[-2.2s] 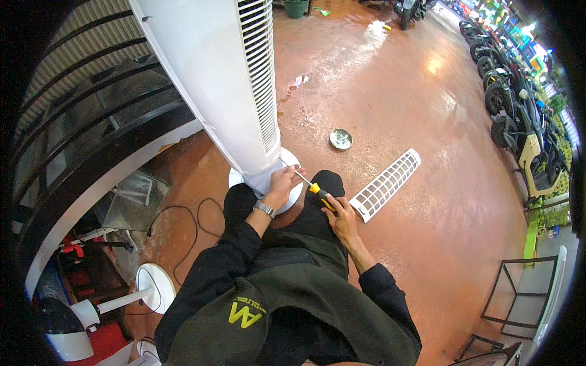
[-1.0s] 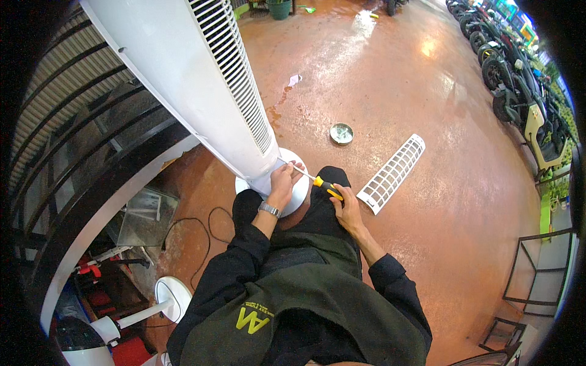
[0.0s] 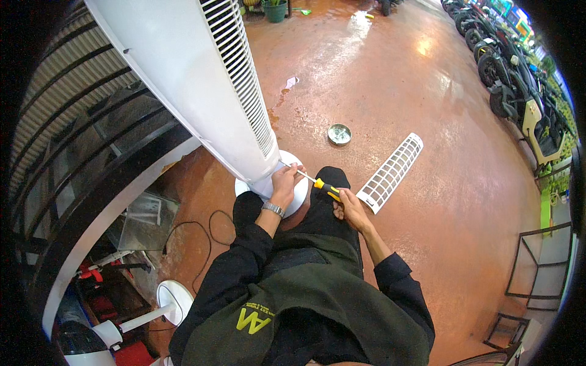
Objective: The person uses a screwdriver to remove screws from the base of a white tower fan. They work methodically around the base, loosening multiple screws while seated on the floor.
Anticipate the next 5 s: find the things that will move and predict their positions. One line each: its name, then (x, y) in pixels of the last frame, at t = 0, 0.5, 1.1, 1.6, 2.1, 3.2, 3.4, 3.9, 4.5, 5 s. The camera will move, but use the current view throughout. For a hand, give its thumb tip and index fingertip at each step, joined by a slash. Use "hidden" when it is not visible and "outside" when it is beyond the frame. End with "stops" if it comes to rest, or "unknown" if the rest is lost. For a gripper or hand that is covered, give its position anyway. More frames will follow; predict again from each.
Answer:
right hand: (338, 193)/(335, 190) (336, 194)/(336, 188) (336, 196)/(335, 189) (336, 197)/(339, 185) (331, 203)/(333, 188) (335, 196)/(339, 186) stops

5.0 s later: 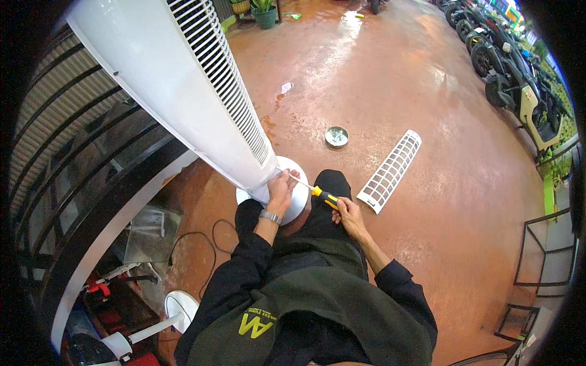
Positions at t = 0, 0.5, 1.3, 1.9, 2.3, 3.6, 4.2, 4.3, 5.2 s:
right hand: (338, 200)/(333, 200) (335, 205)/(334, 201) (336, 205)/(339, 200) (338, 205)/(341, 196) (340, 202)/(337, 202) (333, 214)/(337, 203) (332, 214)/(334, 206) (329, 216)/(333, 206) (334, 207)/(333, 201)

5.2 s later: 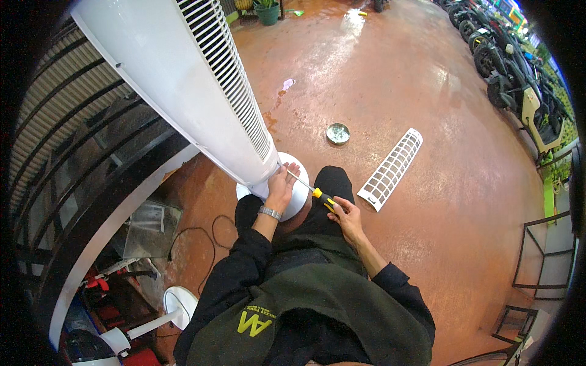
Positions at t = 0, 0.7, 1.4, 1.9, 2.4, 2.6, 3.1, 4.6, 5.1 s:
yellow and black screwdriver: (317, 193) (320, 193) (321, 189) (322, 188) (320, 190) (319, 190) (320, 188) (327, 200) (353, 189)
left hand: (283, 167)/(288, 163) (282, 165)/(283, 161) (283, 166)/(283, 162) (283, 165)/(285, 162) (282, 165)/(285, 161) (281, 165)/(284, 162) (283, 165)/(287, 163) (276, 168)/(282, 166) (223, 256)/(221, 255)
right hand: (335, 204)/(334, 198) (338, 205)/(337, 199) (340, 196)/(338, 193) (337, 202)/(339, 191) (340, 199)/(338, 197) (340, 197)/(338, 196) (340, 198)/(340, 193) (347, 207)/(344, 204) (369, 200)/(362, 198)

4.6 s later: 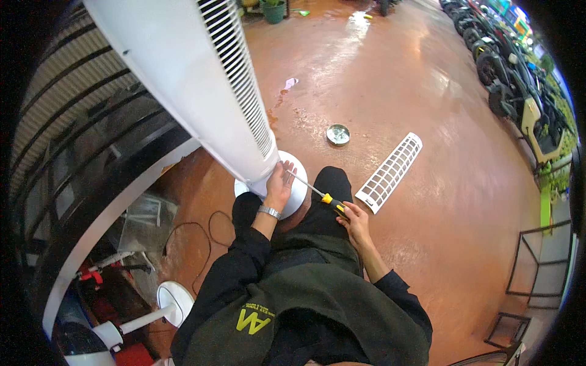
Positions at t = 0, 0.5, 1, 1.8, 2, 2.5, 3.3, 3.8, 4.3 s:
yellow and black screwdriver: (327, 199) (353, 189) (346, 192) (321, 201) (321, 192) (317, 171) (300, 163) stops
white tower fan: (199, 84) (199, 84) (199, 84) (210, 114) (205, 105) (184, 99) (183, 89) (184, 94) (186, 85)
left hand: (278, 164)/(283, 162) (219, 250)/(217, 248) (227, 278)/(222, 275) (231, 166)/(248, 163) (229, 168)/(242, 166) (205, 171)/(209, 173) (206, 139)/(219, 136) (207, 147)/(219, 140) (211, 146)/(223, 139)
right hand: (347, 207)/(343, 203) (368, 201)/(362, 198) (362, 202)/(357, 198) (336, 212)/(334, 208) (335, 205)/(332, 200) (329, 182)/(327, 177) (310, 163)/(302, 172) (309, 169)/(307, 167) (310, 164)/(308, 163)

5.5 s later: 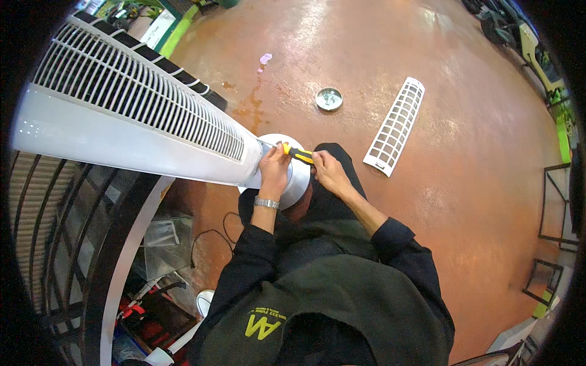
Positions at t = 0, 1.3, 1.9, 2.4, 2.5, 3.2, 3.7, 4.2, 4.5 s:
left hand: (278, 145)/(283, 142) (288, 151)/(291, 147) stops
right hand: (310, 155)/(315, 151) (310, 167)/(310, 154) (309, 164)/(310, 155) (306, 166)/(307, 159) (306, 164)/(307, 161) (301, 169)/(303, 154) (305, 167)/(306, 155) (303, 166)/(307, 150) (301, 165)/(303, 158)

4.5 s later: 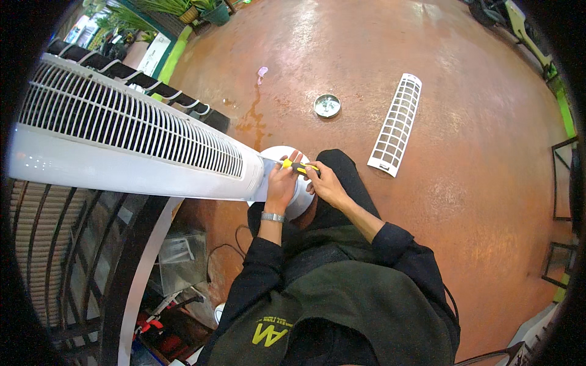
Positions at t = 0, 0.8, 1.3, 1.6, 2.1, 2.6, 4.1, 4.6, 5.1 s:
yellow and black screwdriver: (292, 167) (304, 169) (300, 166) (292, 164) (293, 164) (291, 165) (295, 166) (309, 170) (308, 169)
left hand: (287, 161)/(287, 155) (298, 166)/(294, 155) (291, 162)/(288, 154) (282, 160)/(284, 157) (284, 160)/(285, 159) (282, 160)/(286, 160) (287, 161)/(284, 155) (302, 165)/(298, 159) (270, 163)/(278, 154)
right hand: (303, 174)/(305, 166) (322, 183)/(319, 172) (317, 177)/(315, 166) (301, 168)/(301, 163) (303, 174)/(302, 162) (304, 159)/(300, 167) (312, 181)/(312, 165) (325, 186)/(325, 170) (327, 184)/(327, 169)

